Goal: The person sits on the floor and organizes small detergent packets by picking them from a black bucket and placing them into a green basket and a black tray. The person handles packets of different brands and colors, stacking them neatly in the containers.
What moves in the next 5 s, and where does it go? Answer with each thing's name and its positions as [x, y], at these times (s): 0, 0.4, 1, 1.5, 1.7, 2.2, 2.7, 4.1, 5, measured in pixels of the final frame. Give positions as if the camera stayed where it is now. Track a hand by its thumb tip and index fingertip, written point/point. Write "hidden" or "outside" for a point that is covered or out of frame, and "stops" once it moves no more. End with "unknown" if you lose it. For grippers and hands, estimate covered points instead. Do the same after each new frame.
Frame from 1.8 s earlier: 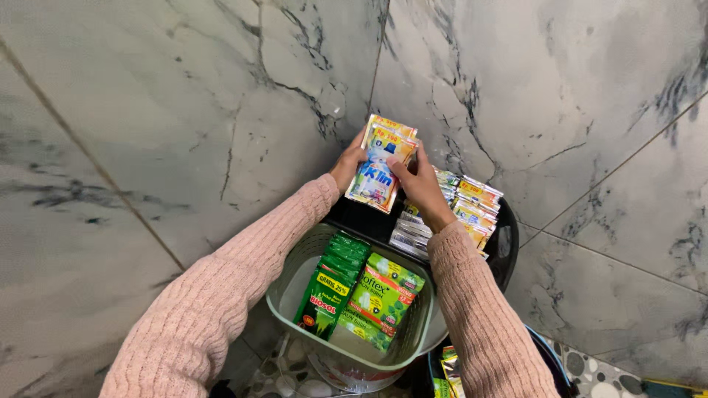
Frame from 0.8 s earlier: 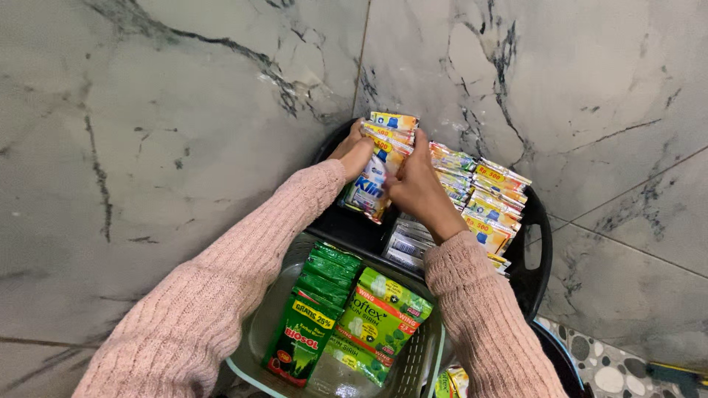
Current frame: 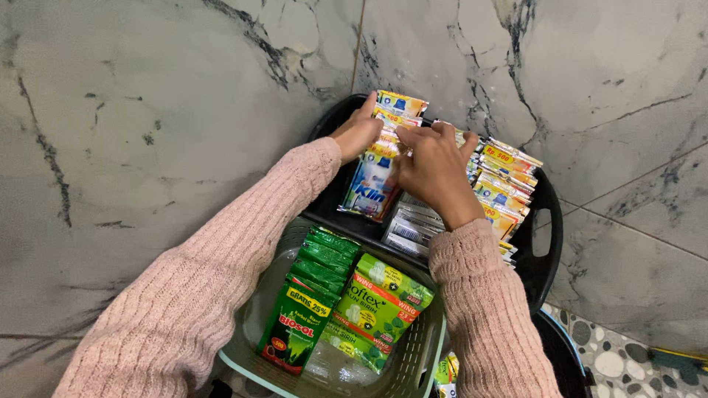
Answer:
stack of yellow So Klin detergent sachets: [378, 160] [378, 170] [375, 172] [374, 173] [377, 172] [370, 172] [369, 170] [375, 166] [401, 231]
left hand: [380, 123]/[374, 92] [383, 110]/[383, 112] [378, 103]/[371, 88] [358, 184]/[370, 111] [362, 192]/[367, 108] [371, 197]/[349, 105] [340, 186]/[355, 133] [361, 161]/[351, 129] outside/[596, 349]
right hand: [397, 165]/[398, 135] [392, 161]/[401, 137] [397, 152]/[408, 144] [409, 158]/[411, 150] [411, 151]/[412, 137] [424, 126]/[423, 112] [389, 168]/[390, 144] [450, 232]/[452, 187] outside

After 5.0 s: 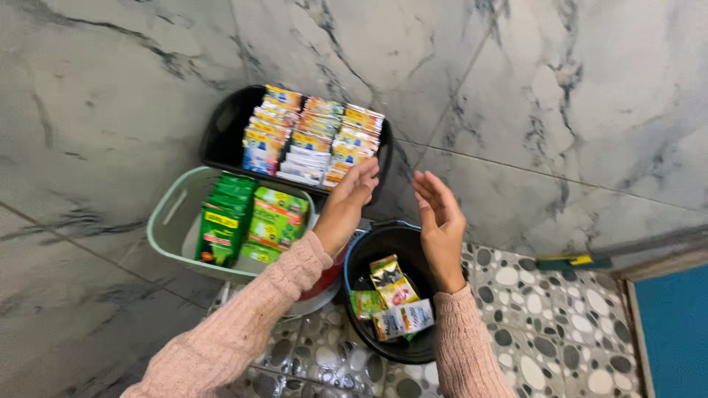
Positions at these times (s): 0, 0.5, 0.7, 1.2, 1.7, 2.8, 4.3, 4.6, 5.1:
white Molto sachets: [403, 321] [403, 321] [403, 321] [412, 329] [414, 329] [428, 289] [406, 225] [356, 196] [275, 123]
left hand: [367, 184]/[373, 164] [404, 240]/[408, 228] [406, 262]/[407, 253] [415, 311]/[414, 300] [415, 321]/[414, 308] [417, 287]/[419, 272] [385, 235]/[384, 201] [336, 208]/[333, 167] [260, 132]/[249, 86]
right hand: [424, 200]/[426, 174] [454, 248]/[455, 228] [452, 268]/[451, 251] [431, 318]/[432, 302] [421, 332]/[420, 308] [438, 278]/[434, 281] [417, 230]/[423, 204] [372, 204]/[376, 170] [293, 140]/[302, 101]

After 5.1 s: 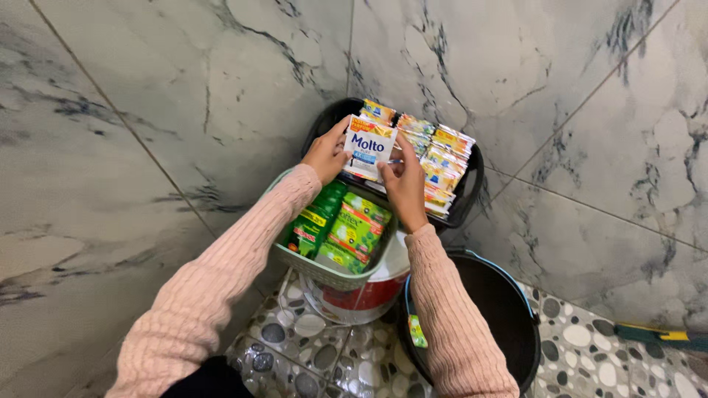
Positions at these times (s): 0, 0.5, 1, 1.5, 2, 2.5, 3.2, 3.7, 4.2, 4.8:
white Molto sachets: [368, 149] [357, 153] [352, 164] [352, 164] [352, 184] stops
green Softex packets: [417, 331] [417, 331] [417, 331] [417, 331] [417, 331] [417, 331] [417, 331] [433, 353] [426, 357] [424, 364]
left hand: [349, 154]/[349, 113] [340, 155]/[348, 124] [341, 152]/[347, 148] [337, 150]/[347, 143] [349, 153]/[348, 126] [436, 202]/[434, 162] [461, 304]/[456, 280] [436, 339]/[435, 325] [428, 342]/[425, 329] [425, 348]/[420, 334]
right hand: [380, 166]/[395, 132] [372, 165]/[373, 138] [369, 166]/[371, 160] [372, 162]/[370, 155] [404, 166]/[413, 141] [499, 231]/[512, 198] [502, 316]/[504, 297] [446, 348]/[447, 334] [428, 361]/[428, 339] [434, 360]/[429, 343]

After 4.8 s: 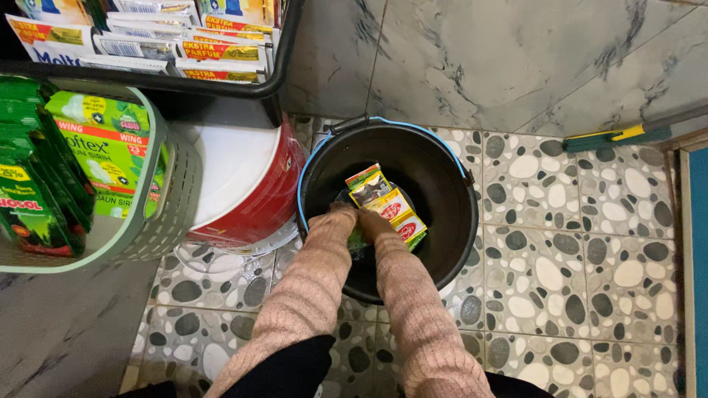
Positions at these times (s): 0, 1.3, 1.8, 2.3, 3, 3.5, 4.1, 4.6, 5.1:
green Softex packets: [356, 238] [376, 171] [355, 150] [356, 181] [349, 193] [345, 183] [349, 163] [343, 157] [366, 185]
green Softex packet: hidden hidden hidden hidden [299, 287] [299, 287] [299, 287] [337, 246] [354, 246]
left hand: [356, 220]/[349, 207] [365, 181]/[366, 167] [357, 174]/[353, 154] [369, 216]/[366, 192] [335, 188]/[340, 170] [327, 180]/[331, 160] [328, 165]/[332, 148] [318, 159]/[327, 141] [337, 191]/[339, 166]
right hand: [362, 233]/[354, 216] [395, 171]/[391, 165] [388, 197]/[363, 210] [400, 184]/[399, 165] [382, 170]/[379, 170] [376, 177]/[381, 148] [429, 187]/[380, 165] [361, 218]/[363, 205] [405, 181]/[394, 173]

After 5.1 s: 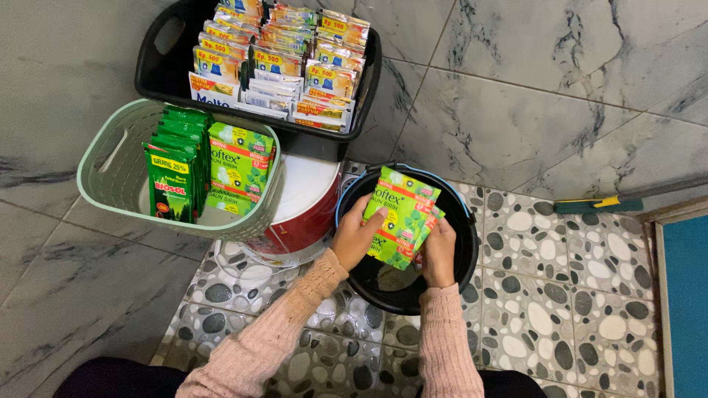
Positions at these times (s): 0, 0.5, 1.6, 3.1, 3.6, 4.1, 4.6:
green Softex packets: [402, 212] [404, 216] [399, 218] [404, 214] [406, 223] [391, 205] [298, 175]
green Softex packet: [403, 241] [393, 245] [387, 240] [404, 239] [394, 250] [362, 245] [231, 226]
left hand: [383, 212]/[383, 196] [383, 221]/[376, 196] [395, 225]/[383, 190] [390, 213]/[392, 194] [387, 222]/[386, 194] [367, 209]/[367, 175] [272, 181]/[260, 127]
right hand: [427, 215]/[419, 209] [446, 206]/[416, 197] [439, 206]/[416, 188] [429, 230]/[460, 194] [448, 222]/[436, 197] [396, 206]/[421, 169] [298, 183]/[321, 138]

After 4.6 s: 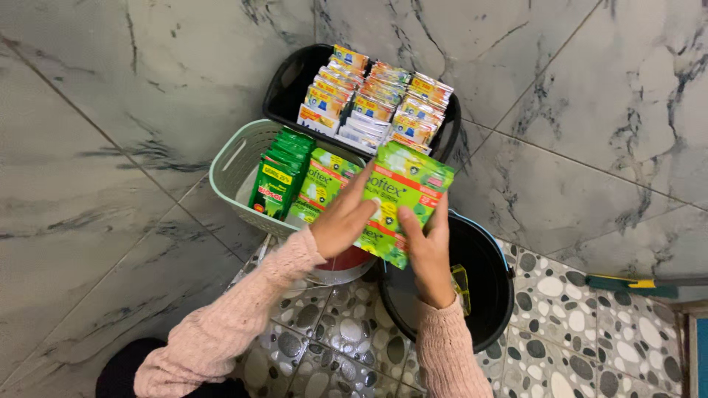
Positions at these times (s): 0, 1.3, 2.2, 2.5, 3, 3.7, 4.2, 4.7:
green Softex packets: [402, 201] [328, 188] [315, 197] [318, 199] [324, 199] [317, 206] stops
left hand: [373, 202]/[371, 157] [311, 187]/[309, 141] [287, 180]/[302, 157] [295, 185]/[307, 174] [306, 206]/[308, 184] [310, 185]/[308, 154] [376, 213]/[377, 174] [446, 230]/[447, 198]
right hand: [402, 208]/[422, 175] [329, 196]/[356, 154] [332, 198]/[331, 177] [330, 205]/[330, 181] [333, 211]/[338, 185] [362, 211]/[384, 172] [405, 218]/[430, 182] [483, 246]/[513, 218]

